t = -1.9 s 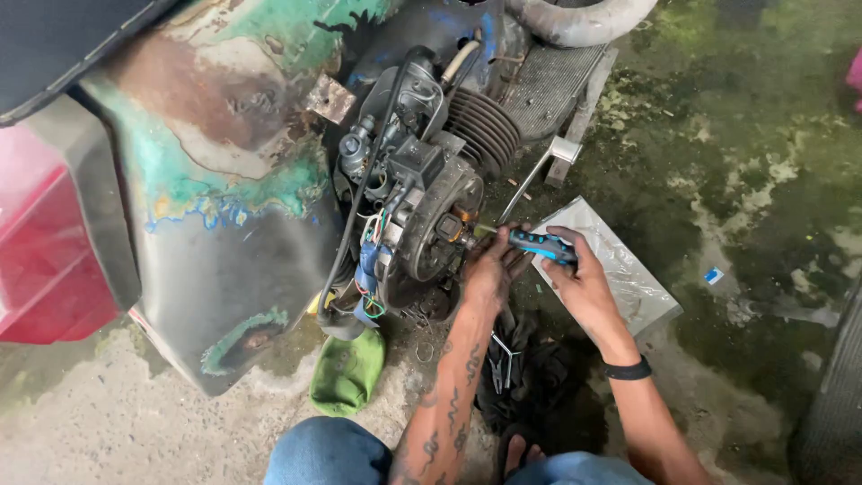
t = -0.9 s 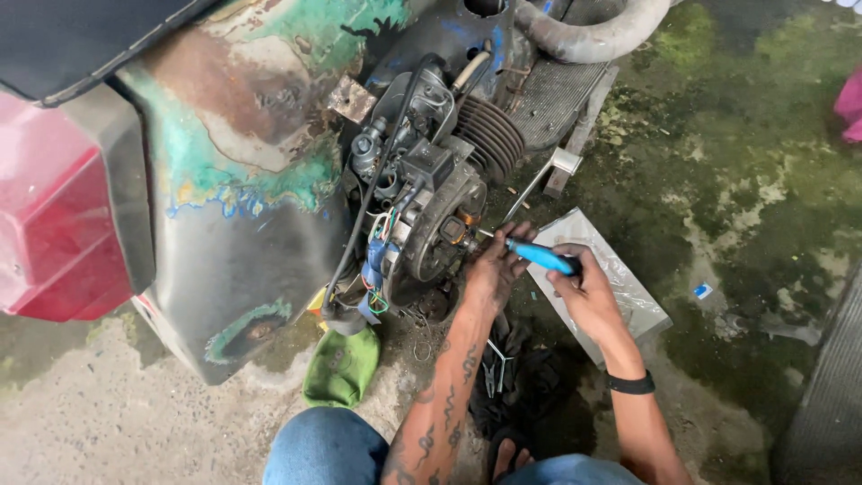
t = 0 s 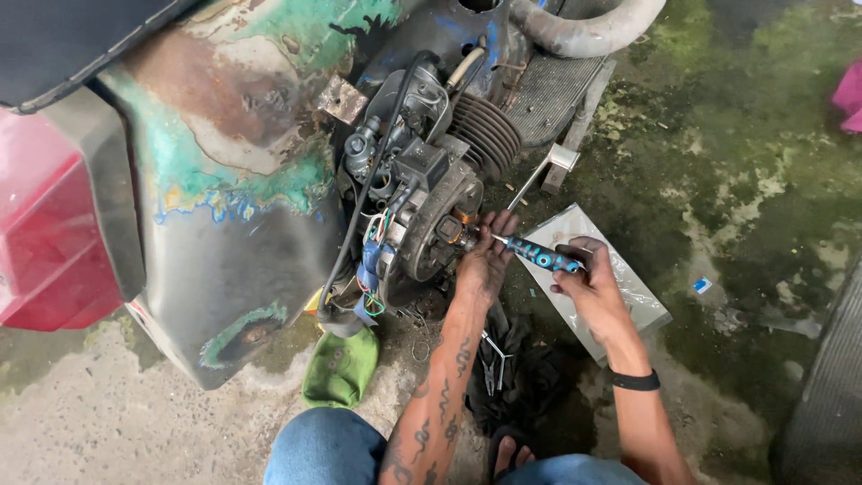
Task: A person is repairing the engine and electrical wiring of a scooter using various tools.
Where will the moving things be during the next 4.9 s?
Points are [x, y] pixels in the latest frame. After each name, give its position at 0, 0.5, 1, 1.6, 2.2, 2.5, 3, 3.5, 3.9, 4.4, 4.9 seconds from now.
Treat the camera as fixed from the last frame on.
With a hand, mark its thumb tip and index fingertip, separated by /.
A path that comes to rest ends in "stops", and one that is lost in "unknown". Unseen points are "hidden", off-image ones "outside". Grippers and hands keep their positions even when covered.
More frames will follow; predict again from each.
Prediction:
left hand: [486, 228]/[494, 211] [480, 228]/[485, 210] [479, 230]/[486, 214] [478, 236]/[479, 220] [471, 240]/[477, 222] [480, 235]/[479, 224] [478, 235]/[479, 228] [479, 234]/[479, 228] [486, 238]/[491, 227] [479, 231]/[478, 225] [478, 234]/[477, 226]
right hand: [555, 270]/[567, 242] [573, 252]/[543, 274] [554, 277]/[557, 247] [572, 254]/[557, 244] [576, 251]/[554, 251] [570, 258]/[557, 253] [564, 258]/[566, 246] [565, 255]/[550, 253] [558, 261]/[567, 238] [570, 253]/[552, 258] [554, 260]/[560, 246]

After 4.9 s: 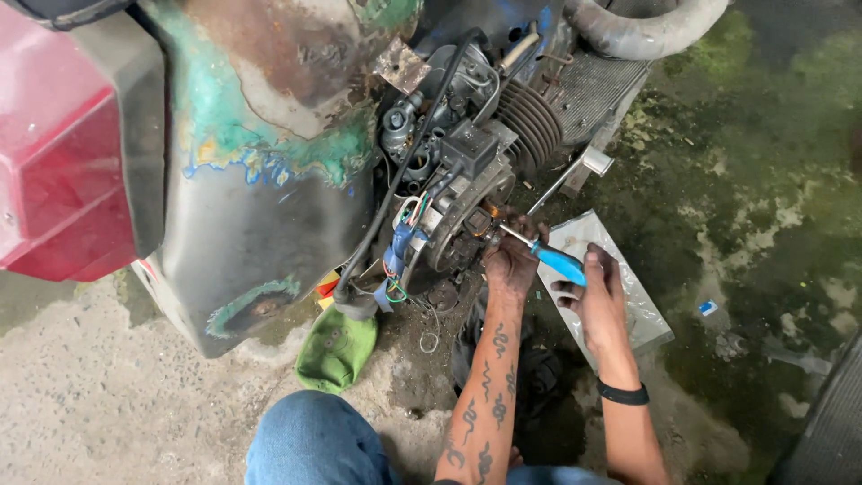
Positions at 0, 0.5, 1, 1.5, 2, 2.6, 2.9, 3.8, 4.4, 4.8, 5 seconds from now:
blue and black screwdriver: [550, 256] [549, 256] [555, 255] [556, 255] [555, 261] [549, 271] [554, 261] [573, 297] [530, 315] [540, 310] [534, 319]
left hand: [502, 224]/[503, 216] [503, 230]/[501, 220] [503, 230]/[505, 227] [504, 229]/[505, 221] [507, 231]/[505, 225] [504, 231]/[503, 224] [504, 228]/[505, 220] [517, 248]/[527, 242] [540, 280]/[553, 274] [559, 278]/[566, 262] [561, 284]/[568, 276]
right hand: [583, 260]/[588, 247] [601, 255]/[587, 250] [582, 272]/[592, 250] [594, 265]/[597, 246] [605, 263]/[591, 252] [587, 262]/[579, 260] [610, 255]/[580, 255] [595, 306]/[594, 296] [522, 332]/[527, 306] [531, 328]/[535, 302] [526, 337]/[532, 316]

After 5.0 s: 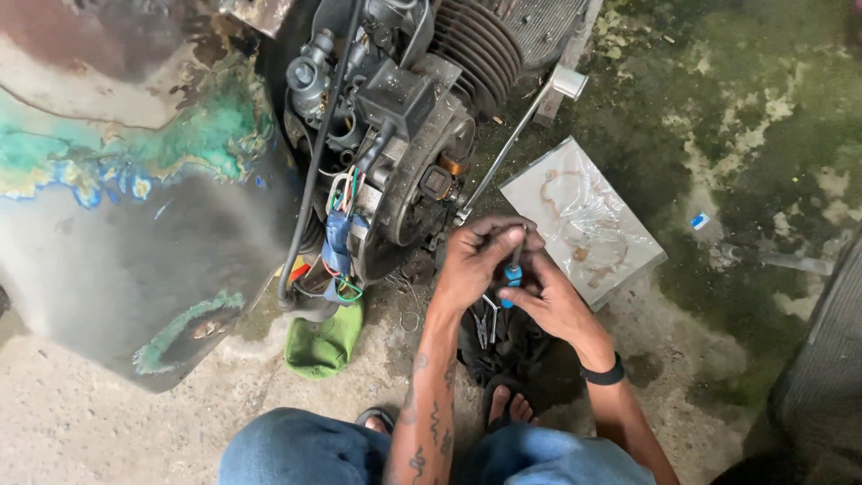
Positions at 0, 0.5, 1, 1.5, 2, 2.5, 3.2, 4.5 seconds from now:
blue and black screwdriver: [513, 272] [524, 277] [517, 259] [555, 187] [573, 128] [589, 105] [516, 310] [616, 293]
Y-shaped socket wrench: [494, 309] [494, 309] [494, 309] [494, 309] [494, 309] [494, 309] [500, 305] [618, 288]
black-handled pliers: [481, 323] [481, 323] [481, 323] [481, 323] [481, 323] [481, 323] hidden [525, 286]
left hand: [531, 239]/[538, 228] [518, 227]/[527, 223] [508, 248]/[514, 247] [563, 166]/[564, 171] [558, 66]/[559, 63] [573, 64]/[592, 42] [495, 321]/[495, 306] [525, 310]/[516, 310]
right hand: [507, 292]/[511, 269] [512, 283]/[511, 278] [513, 259]/[522, 249] [568, 174]/[573, 171] [562, 26]/[569, 26] [620, 58]/[614, 68] [509, 328]/[519, 315] [607, 297]/[612, 307]

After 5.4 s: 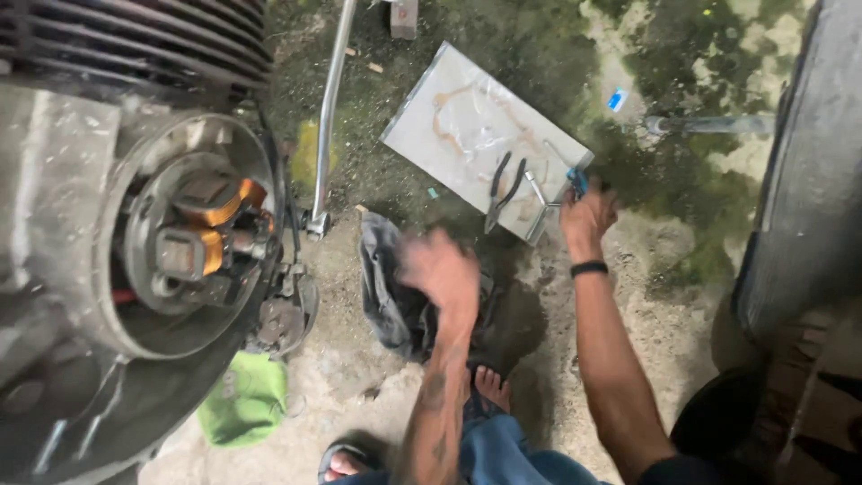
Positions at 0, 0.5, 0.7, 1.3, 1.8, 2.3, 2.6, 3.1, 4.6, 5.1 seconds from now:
blue and black screwdriver: [576, 179] [550, 214] stops
black rag: [401, 296] [475, 311] [491, 316] outside stops
bundle of coloured wires: outside outside outside outside outside outside [20, 472] outside outside outside
left hand: [475, 254]/[450, 234] [449, 274]/[446, 272] [442, 312]/[450, 300] outside outside outside outside outside outside outside
right hand: [564, 195]/[588, 182] [490, 305]/[510, 279] [544, 301]/[563, 294] [135, 429]/[66, 390] outside outside outside outside outside unknown

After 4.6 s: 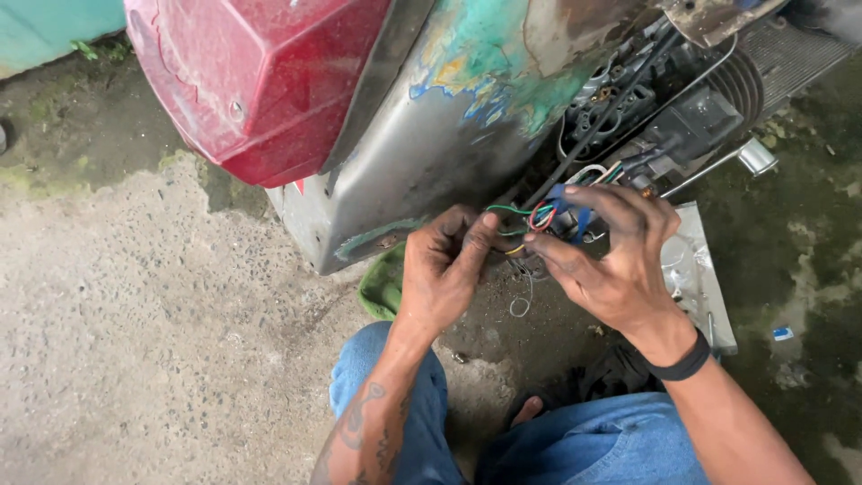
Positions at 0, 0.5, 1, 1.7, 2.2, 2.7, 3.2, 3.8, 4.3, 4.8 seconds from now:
blue electrical tape: [566, 209] [617, 205] [571, 225] [556, 215] [559, 229] [556, 225] [547, 228] [546, 217] [593, 234] [626, 234]
bundle of coloured wires: [536, 218] [559, 226] [554, 216] [574, 215] [556, 229] [546, 226] [543, 224] [538, 218] [560, 228] [559, 216]
left hand: [495, 221]/[506, 246] [556, 256]/[545, 227] [550, 250]/[538, 220] [553, 219]/[544, 233] [563, 257]/[539, 218] [547, 241]/[540, 216] [545, 245]/[532, 262] [535, 224]/[531, 262] [549, 244]/[548, 220] [547, 247]/[532, 196]
right hand: [528, 247]/[530, 232] [717, 197]/[736, 199] [654, 200]/[634, 194] [586, 244]/[583, 243] [597, 249]/[569, 190] [588, 263]/[586, 280] [569, 243]/[548, 227] [560, 247]/[542, 232] [630, 254]/[619, 261] [672, 293]/[648, 299]

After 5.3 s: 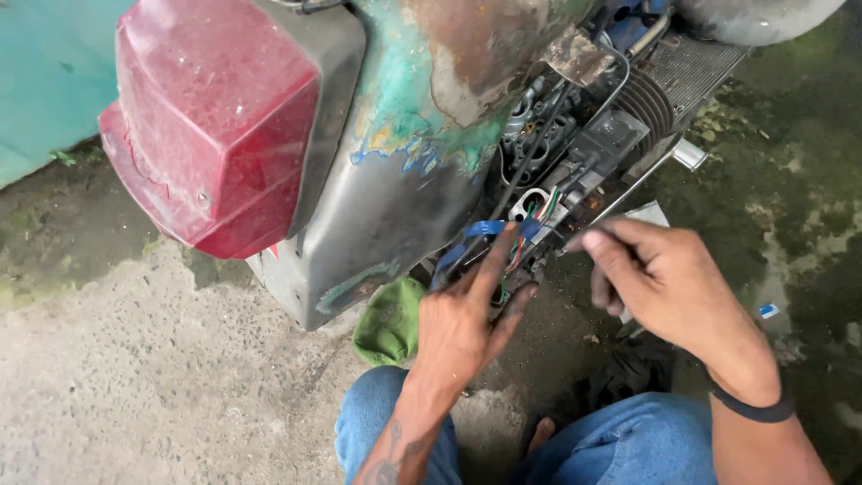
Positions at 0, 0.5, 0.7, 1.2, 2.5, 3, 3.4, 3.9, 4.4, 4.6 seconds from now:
blue electrical tape: [482, 234] [529, 232] [527, 230] [548, 248] [512, 293] [492, 256] [482, 264] [527, 225] [533, 232] [551, 246]
left hand: [532, 286]/[504, 226] [525, 268]/[517, 251] [518, 262]/[518, 259] [524, 279]/[514, 255] [540, 275]/[532, 229] [482, 268]/[479, 283] [452, 270]/[464, 247] [525, 270]/[510, 219] [529, 274]/[524, 254] [526, 281]/[521, 253]
right hand: [594, 226]/[574, 238] [562, 261]/[541, 253] [552, 261]/[540, 234] [575, 282]/[577, 288] [544, 342]/[520, 322] [549, 264]/[529, 256] [535, 272]/[516, 284] [546, 270]/[534, 275] [546, 248]/[534, 253] [582, 258]/[563, 264]

